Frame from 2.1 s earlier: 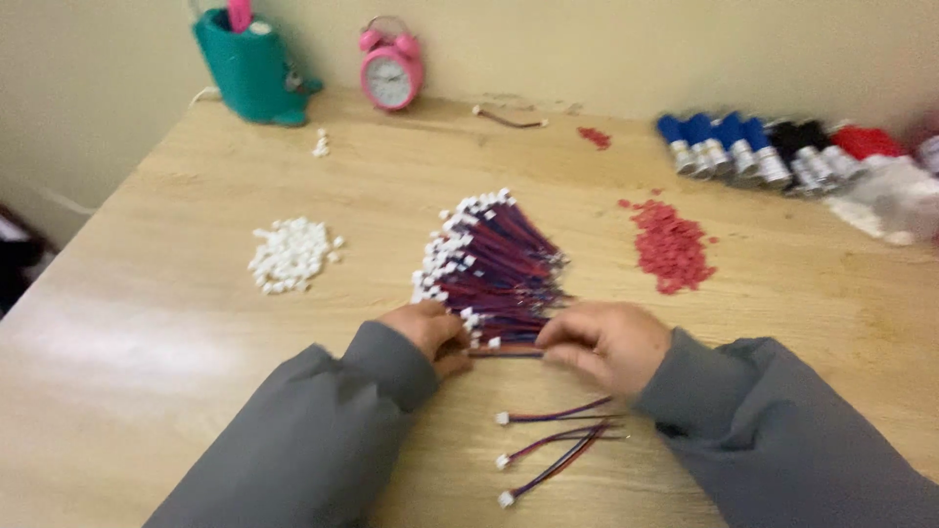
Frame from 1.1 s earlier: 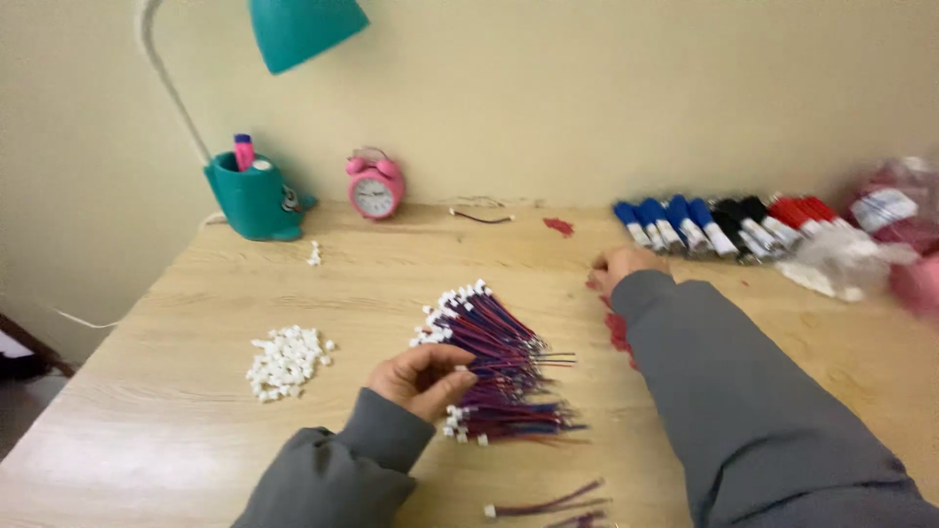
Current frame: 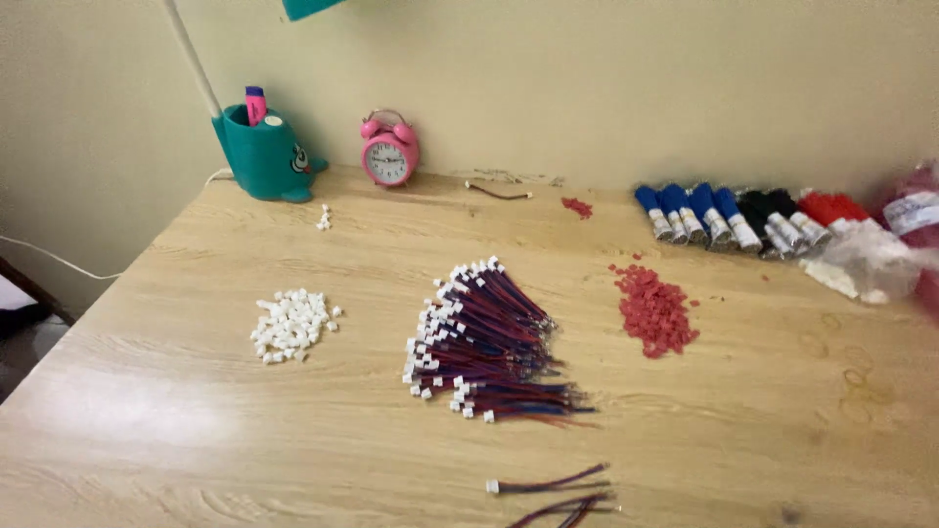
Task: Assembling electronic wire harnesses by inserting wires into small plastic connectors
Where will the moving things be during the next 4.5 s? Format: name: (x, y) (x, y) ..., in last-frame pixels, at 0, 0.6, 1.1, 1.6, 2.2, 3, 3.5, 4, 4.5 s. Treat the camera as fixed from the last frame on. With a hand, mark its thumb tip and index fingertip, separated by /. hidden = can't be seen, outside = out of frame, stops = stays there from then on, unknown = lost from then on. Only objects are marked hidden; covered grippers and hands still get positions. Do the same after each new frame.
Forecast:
wire harness with white connector: hidden hidden (474, 292) (468, 268) (435, 242) (439, 264) (445, 267) (447, 265) (437, 250)
small red plastic clip: hidden hidden hidden hidden (409, 277) (385, 277) (397, 279) hidden hidden

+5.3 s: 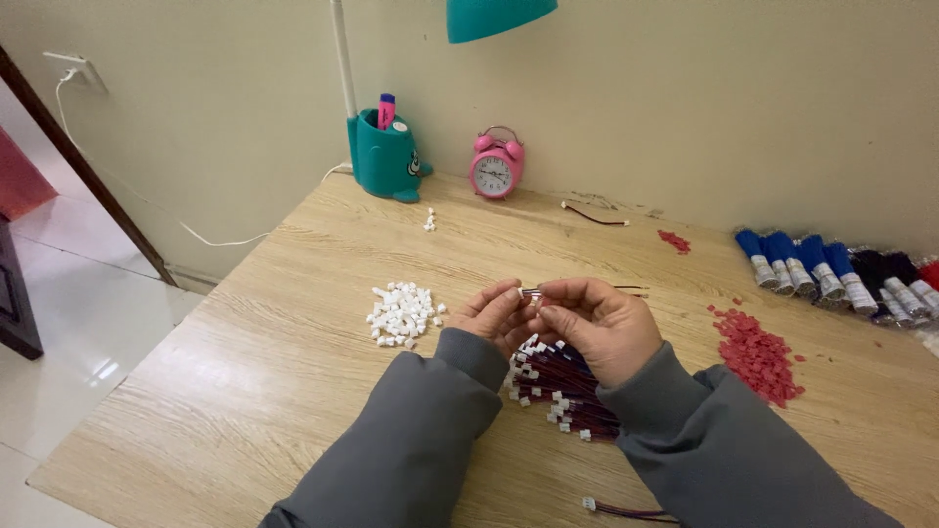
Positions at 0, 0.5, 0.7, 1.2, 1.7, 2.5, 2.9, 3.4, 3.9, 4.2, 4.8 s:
wire harness with white connector: (578, 292) (554, 296) (557, 297) (554, 307) (551, 318) (561, 316) (563, 318) (563, 317) (564, 318) (564, 321) (571, 323)
left hand: (515, 292)/(517, 283) (520, 296)/(519, 288) (517, 298)/(515, 281) (517, 298)/(516, 280) (534, 306)/(540, 313) (537, 303)/(540, 318) (536, 306)/(539, 319) (535, 305)/(536, 320) (535, 306)/(540, 318) (540, 311)/(544, 324) (538, 314)/(542, 323)
right hand: (539, 309)/(543, 291) (551, 307)/(556, 285) (539, 299)/(538, 286) (531, 307)/(532, 297) (548, 319)/(546, 306) (550, 316)/(547, 303) (551, 313)/(549, 301) (552, 318)/(552, 305) (552, 320)/(554, 308) (554, 318)/(559, 310) (570, 328)/(573, 312)

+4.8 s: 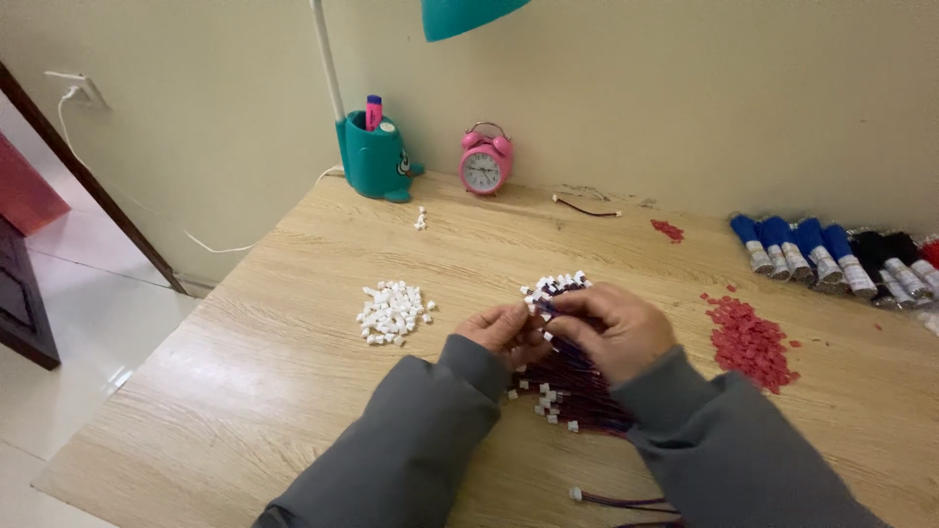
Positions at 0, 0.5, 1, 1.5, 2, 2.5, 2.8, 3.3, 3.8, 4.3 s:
wire harness with white connector: (555, 314) (559, 335) (569, 347) (580, 360) (592, 376) (606, 464) (618, 487) (601, 489) stops
wire harness with white connector: hidden hidden hidden hidden hidden (613, 424) (707, 366) (616, 428) (588, 402) (599, 398)
left hand: (525, 306)/(529, 315) (500, 297)/(500, 286) (552, 355)/(552, 338) (551, 359)/(552, 351) (548, 374)/(554, 361) (545, 483)/(549, 465) (553, 484)/(559, 469) (564, 419)/(567, 408) (530, 373)/(542, 368) (534, 378)/(544, 369)
right hand: (551, 318)/(553, 303) (612, 386)/(619, 377) (618, 518)/(624, 498) (603, 492)/(610, 474) (591, 436)/(591, 427) (583, 417)/(592, 417) (684, 363)/(679, 365) (600, 427)/(601, 427) (744, 407)/(748, 393) (733, 388)/(733, 380)

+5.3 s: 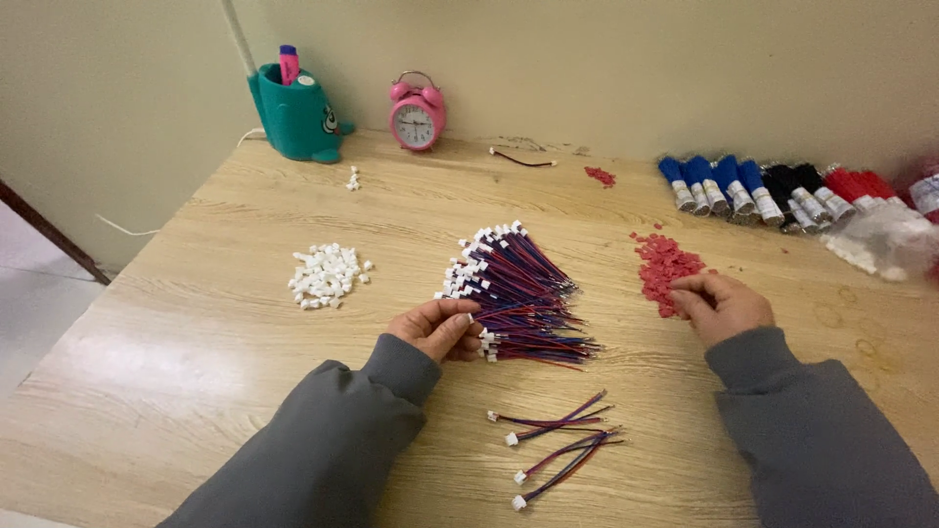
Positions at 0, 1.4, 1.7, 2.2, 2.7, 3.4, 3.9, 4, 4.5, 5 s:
wire harness with white connector: (528, 315) (516, 292) (506, 302) (510, 312) (514, 310) stops
small red plastic clip: (672, 292) (467, 310) (470, 307) (471, 315) (474, 318) (476, 317) (475, 317) (474, 317) (472, 322) hidden
left hand: (463, 320)/(474, 308) (460, 308)/(459, 290) (460, 311)/(457, 288) (465, 317)/(461, 286) (466, 320)/(460, 288) (466, 318)/(460, 290) (466, 316)/(459, 289) (466, 318)/(459, 292) (469, 322)/(461, 292) (460, 313)/(452, 283)
right hand: (678, 298)/(676, 288) (471, 322)/(470, 302) (481, 308)/(472, 297) (479, 319)/(472, 311) (479, 322)/(475, 313) (469, 330)/(468, 310) (470, 328)/(472, 310) (473, 325)/(475, 311) (470, 329)/(472, 318) (522, 301)/(524, 267)

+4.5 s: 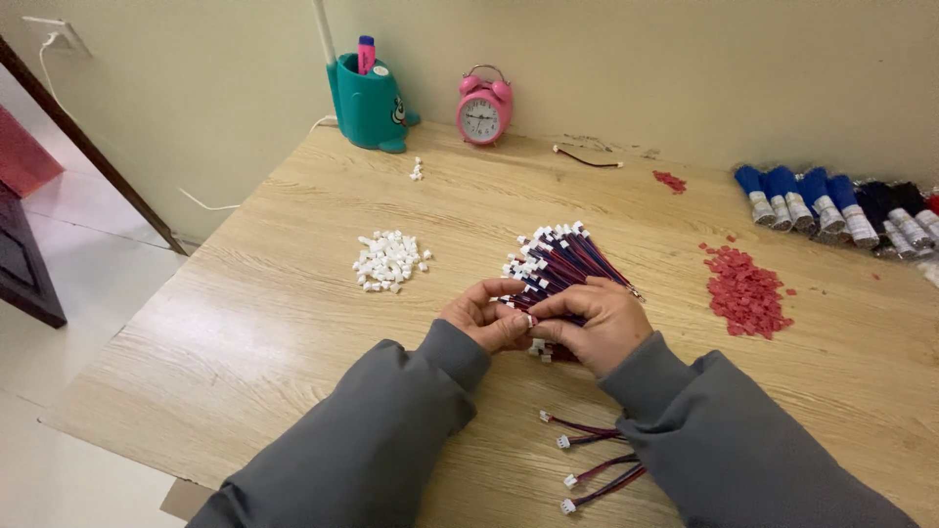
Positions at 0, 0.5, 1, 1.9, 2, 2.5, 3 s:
wire harness with white connector: (593, 430) (593, 430) (593, 430) (612, 409) (571, 385) (514, 358) hidden
wire harness with white connector: (600, 437) (600, 437) (600, 437) (633, 433) (591, 414) (523, 372) hidden
wire harness with white connector: (606, 465) (606, 465) (606, 465) (634, 445) (591, 421) (519, 380) hidden
wire harness with white connector: (610, 487) (610, 487) (610, 487) (633, 452) (587, 425) (514, 387) hidden
pile of wire harnesses: (565, 285) (565, 285) (565, 285) (575, 306) (570, 304) (563, 304) (521, 314)
left hand: (527, 318)/(520, 288) (519, 309)/(511, 278) (521, 312)/(513, 281) (592, 446)/(605, 428) (551, 406)/(555, 407) (550, 452)/(522, 407) (522, 348)/(501, 358)
right hand: (530, 326)/(532, 315) (588, 302)/(594, 268) (640, 299)/(652, 270) (581, 366)/(602, 261) (575, 355)/(600, 250) (563, 311)/(594, 233) (533, 325)/(547, 268)

